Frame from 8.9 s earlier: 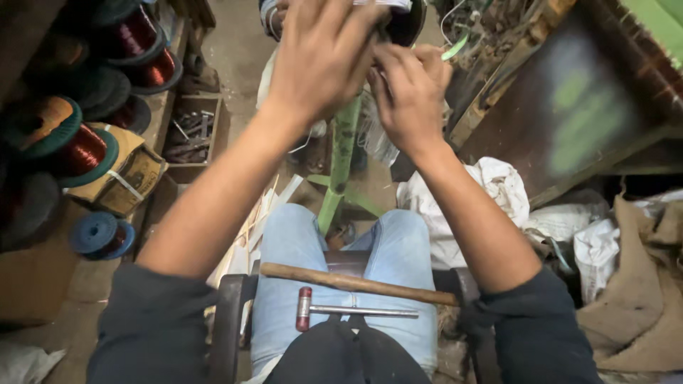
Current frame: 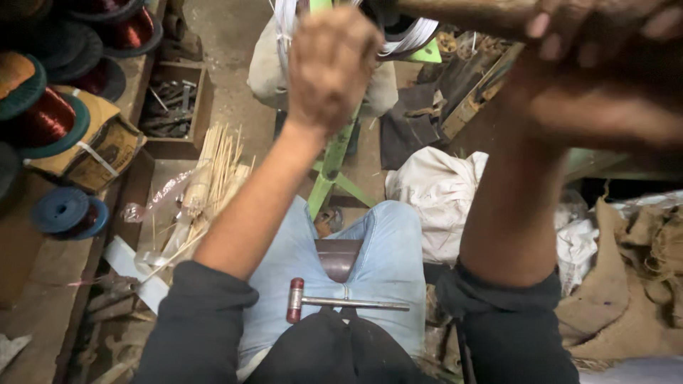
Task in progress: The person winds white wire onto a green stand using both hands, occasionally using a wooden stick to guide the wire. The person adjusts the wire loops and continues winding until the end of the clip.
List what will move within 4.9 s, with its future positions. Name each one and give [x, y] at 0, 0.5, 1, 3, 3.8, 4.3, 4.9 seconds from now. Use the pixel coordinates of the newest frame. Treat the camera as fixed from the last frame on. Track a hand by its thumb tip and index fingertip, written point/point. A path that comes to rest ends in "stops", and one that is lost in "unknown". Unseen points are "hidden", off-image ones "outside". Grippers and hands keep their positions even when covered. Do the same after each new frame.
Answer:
wooden stick: [534, 17] [536, 16] [538, 15] hidden [587, 2] [594, 46] [575, 18]
motor stator with white wire windings: [393, 21] [400, 25] [391, 24] [388, 16] [388, 10] [389, 7] [394, 15]
left hand: [374, 46]/[367, 30] [384, 44]/[370, 45] [376, 66]/[377, 42] [397, 50]/[377, 50] [397, 50]/[375, 58] [382, 47]/[375, 51] [390, 54]/[381, 52]

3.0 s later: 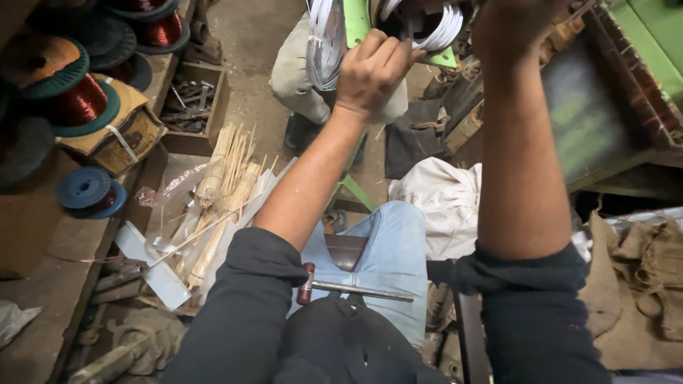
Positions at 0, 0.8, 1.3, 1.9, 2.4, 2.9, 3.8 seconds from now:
wooden stick: hidden [584, 9] [590, 40] [574, 27] [588, 62] [626, 90] outside
motor stator with white wire windings: [416, 19] [417, 15] [417, 12] [421, 20] [418, 16] [422, 11] outside
left hand: [421, 49]/[405, 48] [422, 49]/[402, 55] [408, 47]/[402, 48] [415, 53]/[407, 50] [399, 48]/[410, 30] [408, 42]/[412, 42] [403, 59]/[413, 33]

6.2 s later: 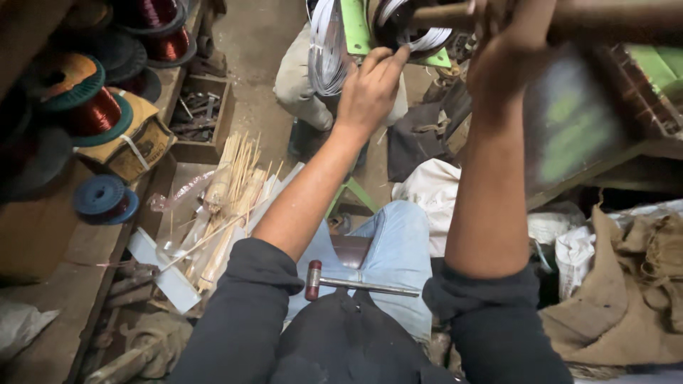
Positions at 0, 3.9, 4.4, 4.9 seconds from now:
wooden stick: [539, 17] [579, 90] [570, 219] [551, 215]
motor stator with white wire windings: [411, 21] [409, 21] [421, 26] [433, 30]
left hand: [393, 74]/[405, 44] [402, 22]/outside unknown
right hand: outside/[516, 18] [623, 101]/[604, 105] [605, 230]/[580, 231] [617, 220]/[572, 228]

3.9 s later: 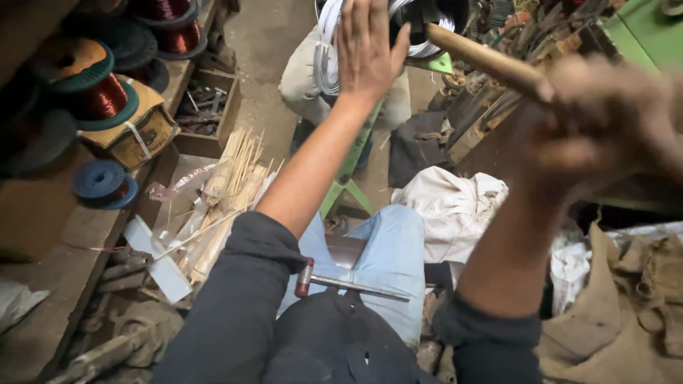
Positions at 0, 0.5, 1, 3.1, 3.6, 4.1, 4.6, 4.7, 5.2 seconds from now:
wooden stick: [571, 98] [563, 224] [545, 219] [519, 24] [529, 87] [539, 91] [548, 95] [570, 83] [564, 260]
motor stator with white wire windings: [411, 23] [423, 30] [434, 35] [433, 33] [438, 26] [432, 34] [430, 30] [429, 34] [427, 48]
right hand: [613, 111]/[595, 114] [593, 241]/[569, 241] [607, 233]/[562, 239] outside/[542, 13] [538, 38]/[527, 54] unknown

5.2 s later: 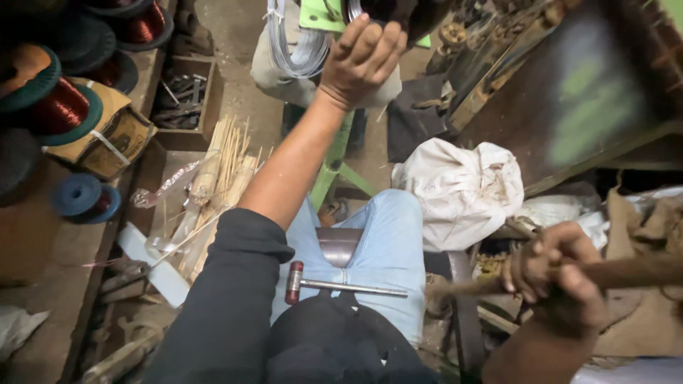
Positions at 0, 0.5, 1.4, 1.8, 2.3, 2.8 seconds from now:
wooden stick: [566, 277] [367, 296] [426, 307] stops
motor stator with white wire windings: [395, 15] [396, 16] [392, 7] [384, 1] [386, 7] hidden
left hand: [389, 48]/[400, 30] [347, 54]/[366, 21] [364, 48]/[368, 18] [361, 41]/[360, 12] unknown
right hand: [568, 271]/[547, 260] [363, 306]/[366, 292] [378, 44]/[387, 1] [381, 30]/[389, 2] [406, 171]/[415, 154] [387, 218]/[390, 203]

